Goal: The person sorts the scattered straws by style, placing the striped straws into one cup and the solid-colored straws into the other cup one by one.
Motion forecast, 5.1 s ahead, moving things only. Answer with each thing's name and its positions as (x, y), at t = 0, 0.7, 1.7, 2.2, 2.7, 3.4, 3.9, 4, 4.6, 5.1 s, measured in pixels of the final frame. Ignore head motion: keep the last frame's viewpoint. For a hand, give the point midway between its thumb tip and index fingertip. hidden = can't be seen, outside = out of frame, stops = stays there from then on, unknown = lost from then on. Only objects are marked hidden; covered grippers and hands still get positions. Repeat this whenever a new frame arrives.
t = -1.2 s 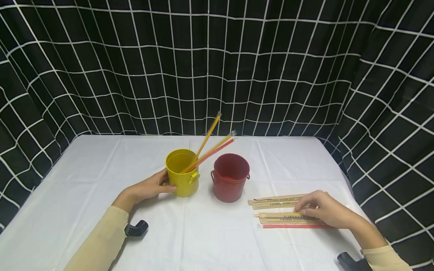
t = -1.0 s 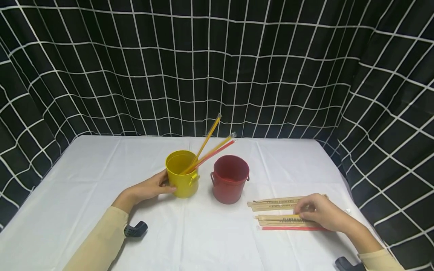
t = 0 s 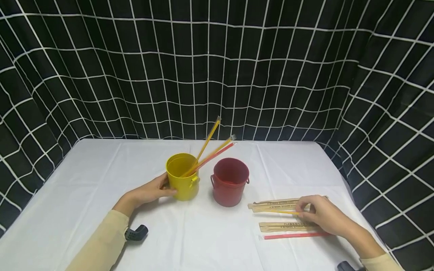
yellow plastic straw: (298, 213) (298, 202) (297, 174) (308, 155) (298, 147) (248, 144) (224, 138) (217, 138) (210, 140) (206, 145)
right hand: (298, 207) (297, 197) (297, 173) (297, 159) (290, 151) (250, 145) (230, 139) (225, 139) (217, 142) (219, 145)

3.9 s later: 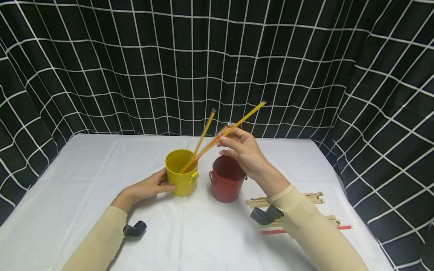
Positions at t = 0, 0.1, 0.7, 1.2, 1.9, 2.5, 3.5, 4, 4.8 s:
yellow plastic straw: (224, 135) (217, 135) (209, 136) (205, 142) stops
right hand: (229, 136) (224, 136) (216, 139) (218, 142) (229, 142) (243, 152) (271, 190) (284, 214) (290, 223)

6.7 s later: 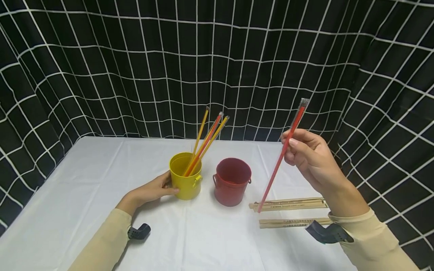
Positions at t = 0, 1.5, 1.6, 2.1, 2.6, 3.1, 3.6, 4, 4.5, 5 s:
red plastic straw: (282, 156) (256, 138) (254, 138) (246, 140) (239, 140) (232, 144) (219, 152) (215, 155) (215, 154) (215, 151)
right hand: (289, 140) (273, 122) (272, 123) (266, 127) (257, 132) (247, 137) (232, 148) (227, 151) (229, 150) (231, 147)

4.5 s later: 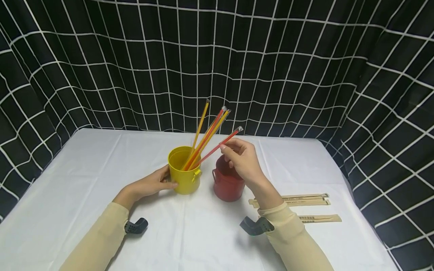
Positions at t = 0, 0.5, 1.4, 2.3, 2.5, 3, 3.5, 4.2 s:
right hand: (230, 146) (232, 142) (242, 139) (261, 131) (267, 131) (278, 140) (285, 150) (285, 166)

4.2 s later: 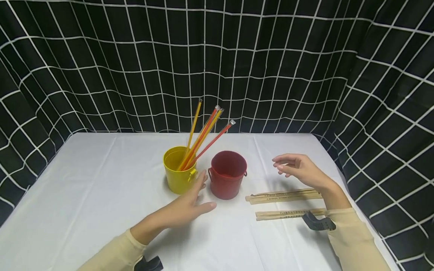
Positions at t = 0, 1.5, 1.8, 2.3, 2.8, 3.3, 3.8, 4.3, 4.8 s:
paper-wrapped straw: (285, 193) (286, 193) (286, 193) (289, 182) (297, 149) (333, 129) (303, 132) (266, 145) (254, 155)
left hand: (221, 180) (231, 172) (233, 174) (235, 176) stops
right hand: (279, 162) (282, 186) (282, 189) (286, 179) (295, 148) (328, 130) (303, 130) (273, 141) (261, 150)

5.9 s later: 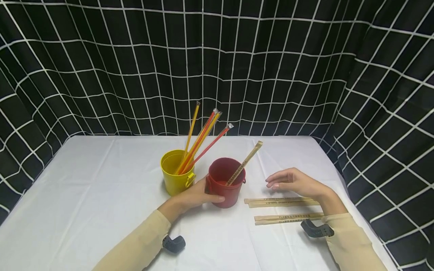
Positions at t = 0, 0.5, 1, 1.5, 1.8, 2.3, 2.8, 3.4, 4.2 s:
paper-wrapped straw: (281, 200) (281, 200) (282, 200) (280, 198) (281, 185) (291, 155) (310, 143) (309, 144) (314, 146)
right hand: (274, 180) (280, 192) (280, 193) (280, 191) (282, 180) (292, 155) (306, 144) stops

